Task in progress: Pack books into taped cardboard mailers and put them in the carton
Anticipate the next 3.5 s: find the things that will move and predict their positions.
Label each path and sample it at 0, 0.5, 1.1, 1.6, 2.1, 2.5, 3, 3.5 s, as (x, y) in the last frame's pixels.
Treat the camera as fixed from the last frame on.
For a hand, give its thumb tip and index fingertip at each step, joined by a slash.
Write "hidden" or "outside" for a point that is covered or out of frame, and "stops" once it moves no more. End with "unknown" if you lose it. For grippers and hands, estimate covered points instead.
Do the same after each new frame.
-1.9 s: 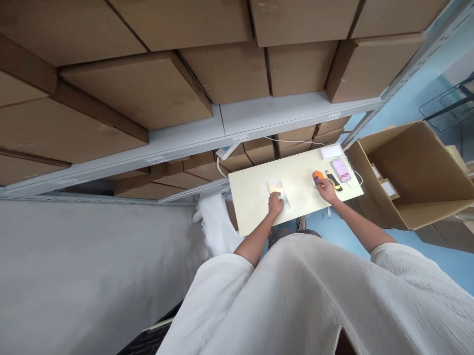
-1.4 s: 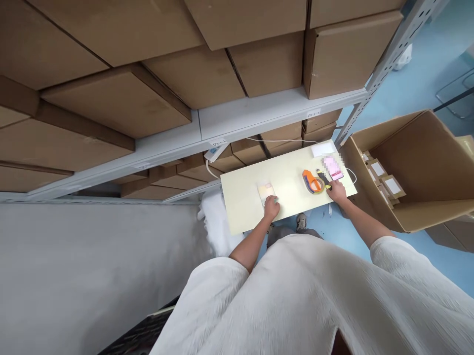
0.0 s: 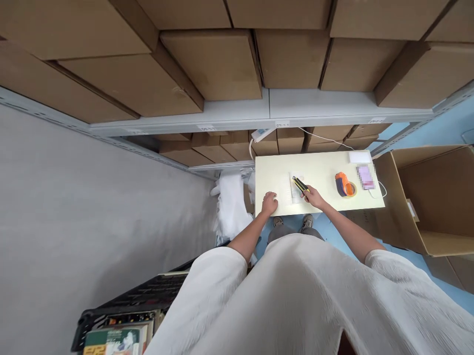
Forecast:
black and yellow utility knife: (301, 186) (285, 183) (286, 195) (288, 203) (315, 175) (346, 138) (348, 100) (356, 101)
left hand: (275, 202)/(278, 196) (270, 200)/(273, 194) (269, 202)/(273, 195) (269, 203)/(273, 196) (269, 198)/(273, 193) (292, 193)/(295, 186) (294, 198)/(296, 191) (290, 196)/(290, 186)
right hand: (302, 189)/(302, 189) (287, 185)/(290, 189) (289, 196)/(291, 199) (290, 203)/(297, 209) (318, 180)/(320, 187) (352, 143)/(346, 141) (353, 108)/(350, 102) (324, 149)/(318, 144)

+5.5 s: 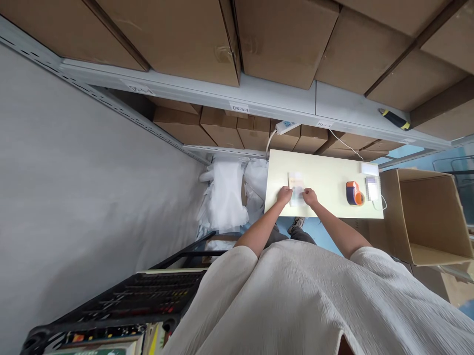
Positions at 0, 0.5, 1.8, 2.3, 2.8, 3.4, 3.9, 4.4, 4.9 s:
small pastel book: (296, 189) (294, 188) (279, 170) (285, 172) stops
left hand: (293, 189)/(290, 187) (289, 194)/(287, 187) (277, 188)/(279, 176) (286, 197)/(286, 186) (288, 222)/(284, 210) outside outside outside outside
right hand: (303, 194)/(303, 191) (300, 193)/(300, 191) (290, 178)/(287, 176) (304, 191)/(301, 190) (298, 209)/(294, 208) (238, 354)/outside outside outside outside

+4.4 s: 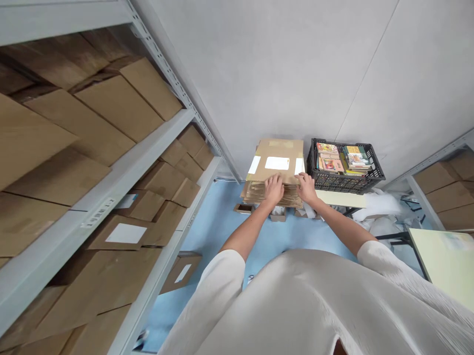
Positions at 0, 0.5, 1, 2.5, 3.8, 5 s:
cardboard mailer with white labels: (277, 162) (278, 160) (282, 162) (462, 244) (459, 269) (439, 265)
left hand: (282, 185)/(284, 176) (281, 182)/(283, 176) (282, 182)/(291, 174) (458, 254)/(473, 261) (444, 250)/(448, 258) unknown
right hand: (299, 186)/(294, 176) (296, 181)/(294, 183) (298, 183)/(293, 173) outside/(469, 257) outside (470, 290)/outside

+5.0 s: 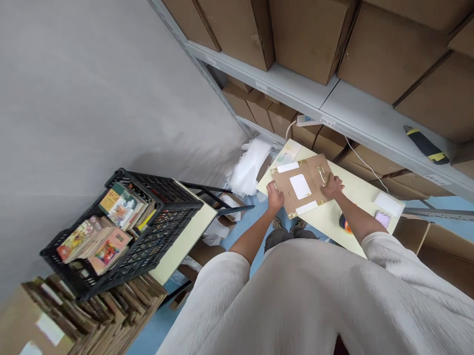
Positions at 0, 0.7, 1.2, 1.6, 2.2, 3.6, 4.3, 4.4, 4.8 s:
cardboard mailer with white labels: (302, 184) (300, 181) (301, 182) (307, 178) (323, 186) (319, 185) (317, 191) stops
right hand: (320, 187)/(329, 174) (316, 196)/(327, 191) (320, 186)/(334, 187) (337, 184)/(343, 184) (358, 190)/(356, 180) (338, 197)/(343, 186) (333, 203)/(339, 187) (332, 202)/(338, 187) (346, 219)/(349, 215)

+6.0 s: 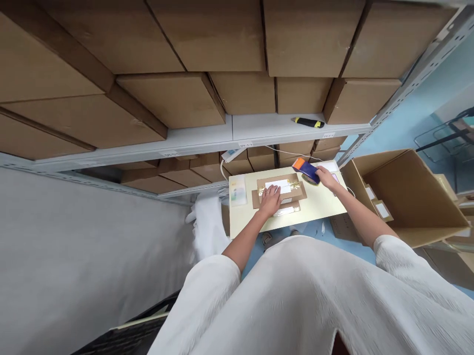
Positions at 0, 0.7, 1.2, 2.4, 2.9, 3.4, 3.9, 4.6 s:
orange and blue tape dispenser: (306, 171) (287, 180) (291, 180) (283, 178) (276, 181) (277, 182) (276, 182) (309, 178)
left hand: (281, 198)/(282, 187) (275, 199)/(279, 192) (278, 179)/(272, 178) (250, 187)/(240, 183) (251, 192)/(243, 189) (258, 193)/(252, 190) (266, 195)/(263, 180) (269, 198)/(267, 181)
right hand: (314, 171)/(313, 173) (291, 189)/(293, 179) (296, 189)/(295, 180) (294, 186)/(292, 177) (287, 187)/(286, 179) (290, 186)/(286, 180) (290, 187)/(286, 180) (320, 183)/(315, 176)

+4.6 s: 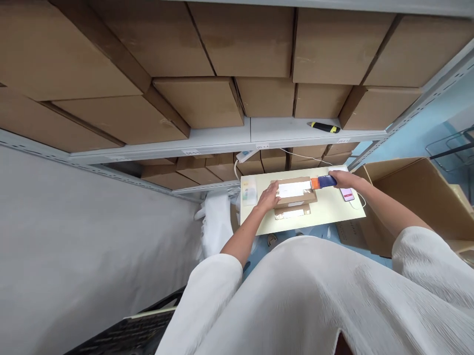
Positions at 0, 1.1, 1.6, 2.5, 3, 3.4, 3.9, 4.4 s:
orange and blue tape dispenser: (323, 182) (321, 184) (327, 187) (334, 198) stops
cardboard mailer with white labels: (294, 195) (295, 195) (294, 195) (294, 195) (292, 195) (292, 185) (293, 188) (290, 190)
left hand: (283, 199)/(281, 183) (279, 199)/(280, 182) (280, 199)/(281, 182) (287, 189)/(282, 178) (277, 184)/(274, 180) (274, 176)/(273, 175) (279, 203)/(275, 192) (285, 192)/(273, 181)
right hand: (333, 188)/(329, 181) (321, 188)/(320, 179) (324, 192)/(332, 189) (305, 188)/(312, 179) (308, 182)/(312, 176) (308, 175)/(316, 165) (311, 193)/(315, 190) (304, 189)/(308, 182)

